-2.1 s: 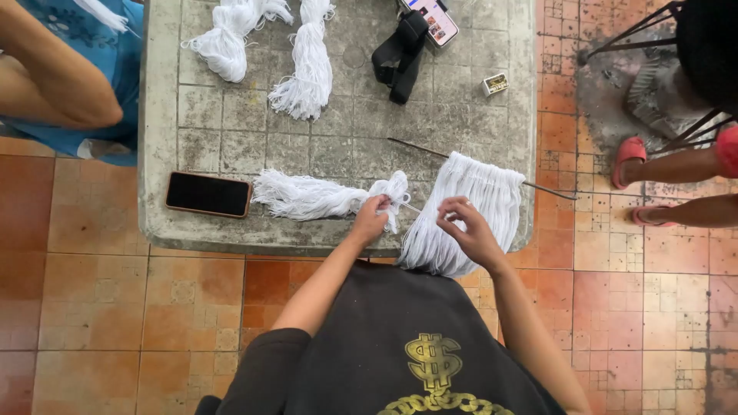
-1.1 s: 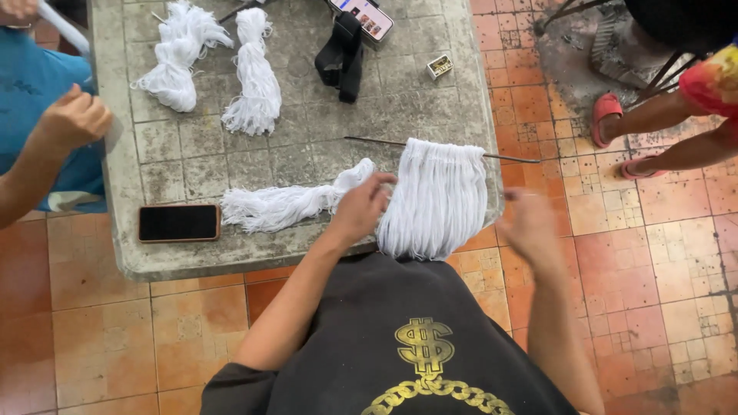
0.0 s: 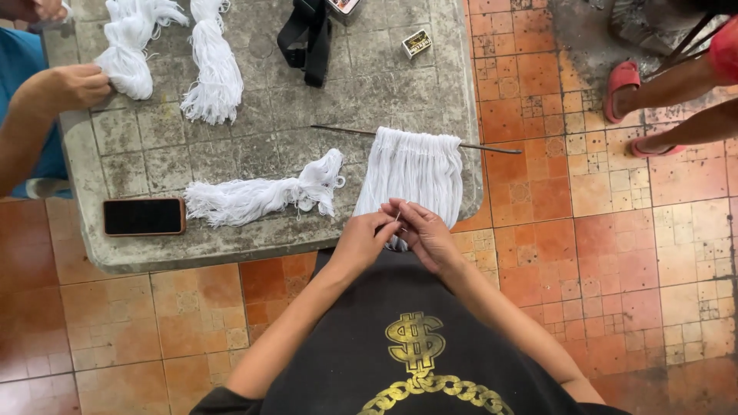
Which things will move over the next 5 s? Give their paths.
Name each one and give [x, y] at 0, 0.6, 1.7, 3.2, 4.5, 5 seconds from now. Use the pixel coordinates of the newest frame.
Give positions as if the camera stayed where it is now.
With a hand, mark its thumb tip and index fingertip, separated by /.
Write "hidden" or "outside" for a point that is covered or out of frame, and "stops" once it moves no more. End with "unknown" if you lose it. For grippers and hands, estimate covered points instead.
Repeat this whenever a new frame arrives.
white string strand: [398, 219] [403, 210] [401, 230] [395, 239] [405, 234] [483, 186]
left hand: [401, 224]/[399, 230] [398, 206]/[396, 207] [380, 243]/[378, 262] [405, 227]/[400, 232] [407, 221]/[405, 223] [355, 208]/[362, 220]
right hand: [401, 205]/[392, 199] [401, 218]/[418, 176] [435, 203]/[429, 194] [399, 238]/[393, 209] [394, 239]/[393, 246] [506, 171]/[510, 175]

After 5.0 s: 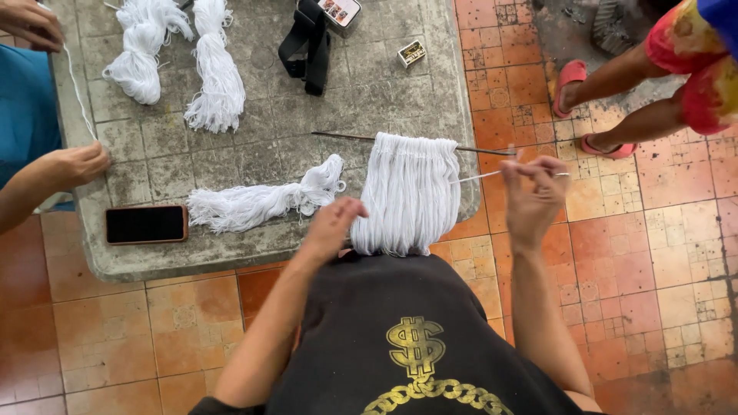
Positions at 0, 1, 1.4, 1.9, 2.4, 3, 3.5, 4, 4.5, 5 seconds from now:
white string strand: [482, 176] [352, 189] [319, 209] [353, 191] [379, 190] [388, 197] [383, 197] [377, 205] [380, 210] [350, 205]
left hand: [359, 202]/[366, 215] [347, 191]/[344, 193] [339, 197]/[339, 194] [358, 189]/[361, 180] [367, 184]/[366, 187] [377, 190]/[377, 193] [367, 187]/[371, 191] [366, 193]/[367, 198] [371, 204]/[371, 207] [344, 205]/[337, 210]
right hand: [503, 162]/[508, 166] [359, 188]/[360, 184] [323, 218]/[320, 211] [371, 189]/[378, 185] [381, 196]/[387, 192] [395, 186]/[395, 196] [395, 198]/[395, 199] [394, 200]/[386, 204] [387, 209]/[386, 204] [377, 197]/[375, 217]

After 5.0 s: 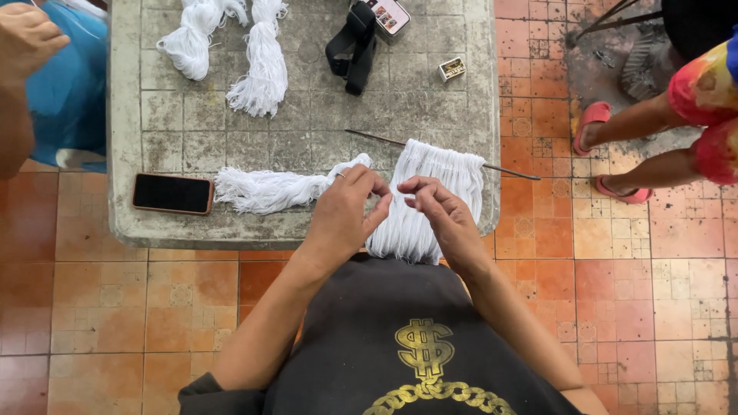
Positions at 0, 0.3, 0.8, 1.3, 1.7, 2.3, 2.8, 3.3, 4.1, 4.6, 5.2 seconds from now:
white string strand: [394, 196] [383, 201] [416, 194] [419, 193] [436, 177] [458, 158] [387, 153] hidden hidden hidden hidden
white string strand: hidden hidden hidden hidden hidden hidden hidden [365, 185] [433, 180] [443, 204] [423, 220]
left hand: [390, 195]/[382, 199] [379, 201]/[372, 205] [411, 202]/[386, 172] [398, 209]/[383, 185] [409, 205]/[402, 199] [346, 212]/[345, 212] [361, 168]/[357, 166] [349, 185]/[353, 180] [415, 171]/[434, 156] [419, 198]/[429, 189] [426, 203]/[428, 208]
right hand: [422, 192]/[416, 211] [390, 202]/[390, 206] [437, 178]/[406, 157] [448, 173]/[420, 153] [408, 191]/[394, 174] [472, 128]/[465, 124] [395, 161]/[388, 163] [379, 182]/[378, 186] [421, 187]/[427, 182] [457, 213]/[462, 196] [415, 219]/[416, 219]

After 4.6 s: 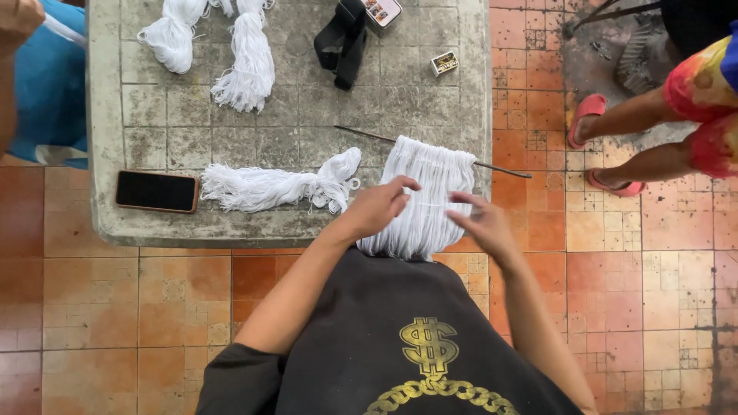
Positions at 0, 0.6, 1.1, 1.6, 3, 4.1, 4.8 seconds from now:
white string strand: [429, 205] [410, 220] [421, 214] [418, 213] [394, 216] [424, 212] [401, 193]
left hand: [404, 199]/[415, 190] [413, 203]/[415, 208] [412, 218]/[410, 222] [402, 230]/[399, 232] [385, 212]/[381, 200] [391, 218]/[403, 226] [312, 194]/[310, 195]
right hand: [442, 214]/[448, 196] [401, 219]/[402, 219] [411, 207]/[408, 209] [431, 191]/[426, 186] [418, 202]/[412, 206] [413, 197]/[416, 194] [489, 190]/[492, 191]

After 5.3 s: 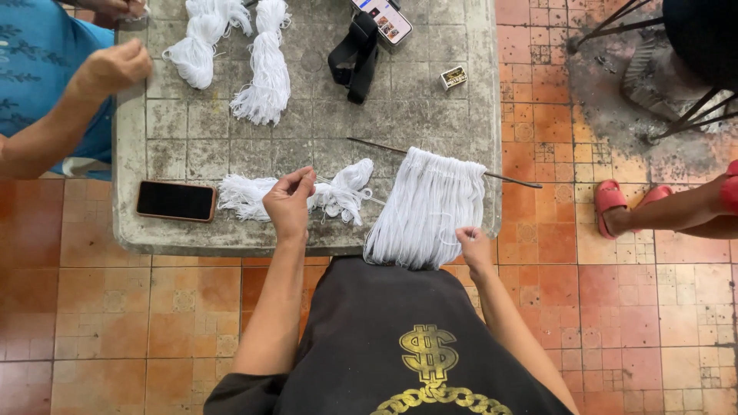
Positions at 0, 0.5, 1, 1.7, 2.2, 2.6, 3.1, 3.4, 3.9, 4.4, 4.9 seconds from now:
white string strand: [386, 207] [377, 194] [368, 210] [410, 216] [406, 209] [403, 220] [399, 219] [395, 219] [402, 214] [397, 218] [408, 220]
left hand: [312, 173]/[307, 169] [372, 193]/[367, 186] [382, 209]/[382, 202] [412, 223]/[403, 215] [400, 208]/[407, 210] [397, 209]/[395, 208] [391, 211]/[391, 210] [386, 206]/[385, 206] [392, 213]/[391, 216] [389, 223]/[382, 225] [400, 210]/[401, 209]
right hand: [456, 231]/[459, 230] [373, 205]/[375, 199] [373, 214]/[372, 207] [410, 208]/[416, 206] [411, 210]/[414, 212] [410, 213]/[409, 221] [404, 217]/[403, 218] [410, 217]/[406, 217] [412, 215]/[399, 207] [393, 223]/[395, 224] [427, 209]/[404, 199]

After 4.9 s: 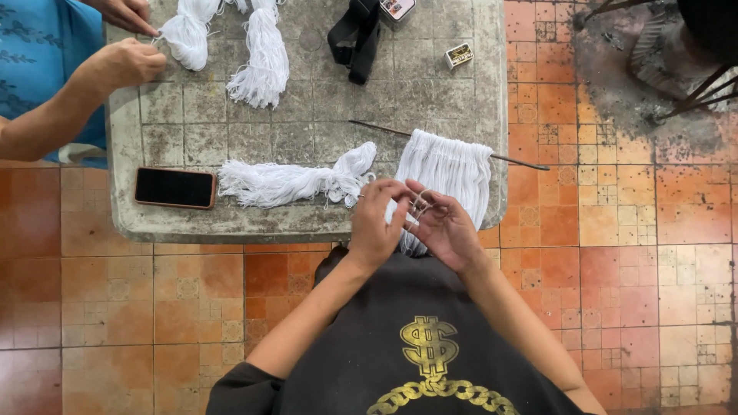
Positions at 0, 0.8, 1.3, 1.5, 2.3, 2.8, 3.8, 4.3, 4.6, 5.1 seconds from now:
white string strand: [415, 207] [435, 203] [500, 190] hidden hidden hidden hidden hidden hidden hidden
white string strand: hidden hidden hidden hidden [370, 173] [475, 251] [405, 198] [412, 198] [411, 197] [450, 194]
left hand: [407, 198]/[408, 197] [368, 213]/[359, 191] [361, 222]/[355, 231] [358, 180]/[358, 173] [362, 175]/[364, 171] [362, 177]/[366, 177] [382, 177]/[374, 181] [409, 198]/[410, 202] [409, 198]/[405, 203] [420, 203]/[433, 213]
right hand: [435, 196]/[410, 186] [460, 183]/[438, 169] [567, 151]/[564, 153] [504, 153]/[500, 167] [380, 172]/[378, 179] [504, 259]/[519, 265] [412, 193]/[410, 198] [409, 187]/[402, 195] [415, 190]/[411, 193] [444, 178]/[445, 181]

